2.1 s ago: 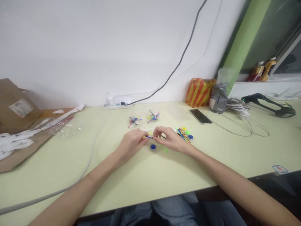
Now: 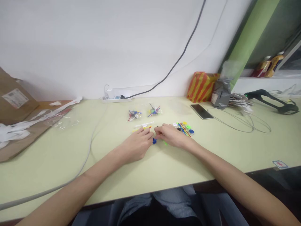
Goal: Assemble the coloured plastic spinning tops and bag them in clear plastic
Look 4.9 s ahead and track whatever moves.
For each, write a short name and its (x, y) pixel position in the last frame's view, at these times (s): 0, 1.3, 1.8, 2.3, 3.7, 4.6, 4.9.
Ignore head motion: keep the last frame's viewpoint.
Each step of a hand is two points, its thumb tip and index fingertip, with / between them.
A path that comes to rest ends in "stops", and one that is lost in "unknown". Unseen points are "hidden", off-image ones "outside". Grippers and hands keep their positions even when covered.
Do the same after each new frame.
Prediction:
blue plastic disc: (154, 141) (151, 138) (147, 138) hidden hidden hidden hidden
green plastic stick: (165, 143) (165, 143) (165, 143) (165, 143) (161, 139) (152, 134) (152, 135)
green plastic disc: hidden hidden hidden (168, 130) (154, 144) stops
left hand: (149, 145)/(148, 146) (149, 139)/(150, 137) (147, 139)/(148, 137) (144, 136)/(148, 140) (152, 144)/(153, 144) (149, 135)/(150, 137) (150, 137)/(151, 139)
right hand: (157, 137)/(162, 139) (156, 132)/(154, 134) (169, 131)/(168, 131) (174, 129)/(172, 131) (161, 131)/(161, 135) (159, 130)/(158, 134) (155, 132)/(155, 132)

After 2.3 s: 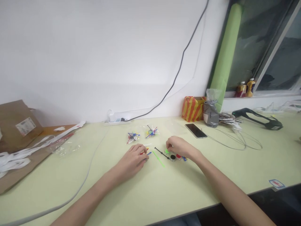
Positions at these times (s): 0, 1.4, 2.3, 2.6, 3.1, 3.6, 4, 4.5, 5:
green plastic stick: (158, 158) (159, 161) (152, 156) (152, 157) (151, 158) (151, 159) stops
green plastic disc: (167, 151) (153, 167) stops
left hand: (143, 159)/(147, 163) (151, 167)/(152, 167) (148, 157)/(149, 160) (149, 159)/(150, 161) (148, 158)/(150, 159) (148, 160)/(150, 162) (148, 160)/(148, 163) (148, 161)/(148, 164) (148, 163)/(150, 167)
right hand: (172, 150)/(171, 152) (160, 153)/(160, 157) (157, 152)/(157, 156) (154, 154)/(154, 154) (155, 155)/(154, 158) (155, 156)/(153, 159) (155, 155)/(152, 159) (154, 156)/(152, 159) (154, 158)/(153, 159)

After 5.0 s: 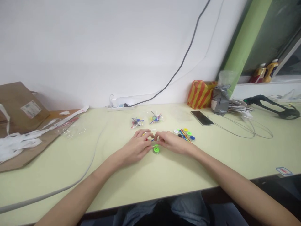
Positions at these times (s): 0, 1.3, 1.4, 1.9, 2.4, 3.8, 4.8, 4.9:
green plastic disc: (157, 149) (157, 151) (157, 152) (158, 151) (158, 151) (156, 142) (160, 140) (160, 140)
black plastic disc: (180, 136) (180, 136) (180, 136) (180, 136) (180, 136) hidden (175, 153) (169, 152)
left hand: (152, 147)/(153, 150) (154, 150)/(156, 152) (155, 150)/(158, 152) (153, 150)/(156, 152) (155, 149)/(158, 151) (151, 144)/(156, 144) (151, 140)/(151, 143) (151, 140)/(151, 143)
right hand: (157, 142)/(156, 143) (159, 148)/(161, 151) (161, 148)/(163, 151) (162, 148)/(160, 152) (160, 147)/(160, 151) (159, 132)/(157, 131) (171, 156)/(172, 152) (167, 153)/(168, 150)

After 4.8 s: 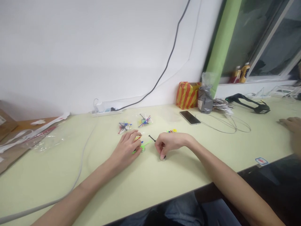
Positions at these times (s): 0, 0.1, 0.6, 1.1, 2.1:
black plastic stick: (153, 139) (153, 139) (153, 141) (153, 139) (146, 148)
black plastic disc: (164, 157) (158, 157) (151, 149) stops
left hand: (139, 146)/(140, 149) (139, 145)/(140, 148) (142, 152)/(152, 152) (140, 152)/(152, 151) (142, 148)/(146, 149)
right hand: (161, 160)/(162, 156) (156, 157)/(157, 154) (157, 140)/(156, 142) (158, 137)/(159, 140) (153, 146)/(151, 149)

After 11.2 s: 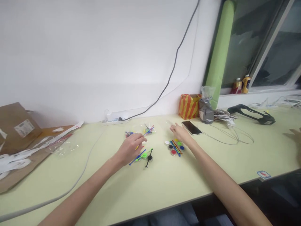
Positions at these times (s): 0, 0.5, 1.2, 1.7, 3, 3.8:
clear plastic bag: (172, 127) (136, 128) (131, 139) (134, 135) (144, 149) (137, 146)
left hand: (142, 142)/(148, 144) (126, 137)/(136, 130) (131, 145)/(137, 131) (119, 146)/(138, 130) (138, 153)/(151, 138) (140, 151)/(137, 129)
right hand: (171, 129)/(170, 130) (149, 146)/(141, 139) (149, 149)/(136, 138) (152, 144)/(143, 139) (141, 169)/(135, 159) (151, 155)/(149, 158)

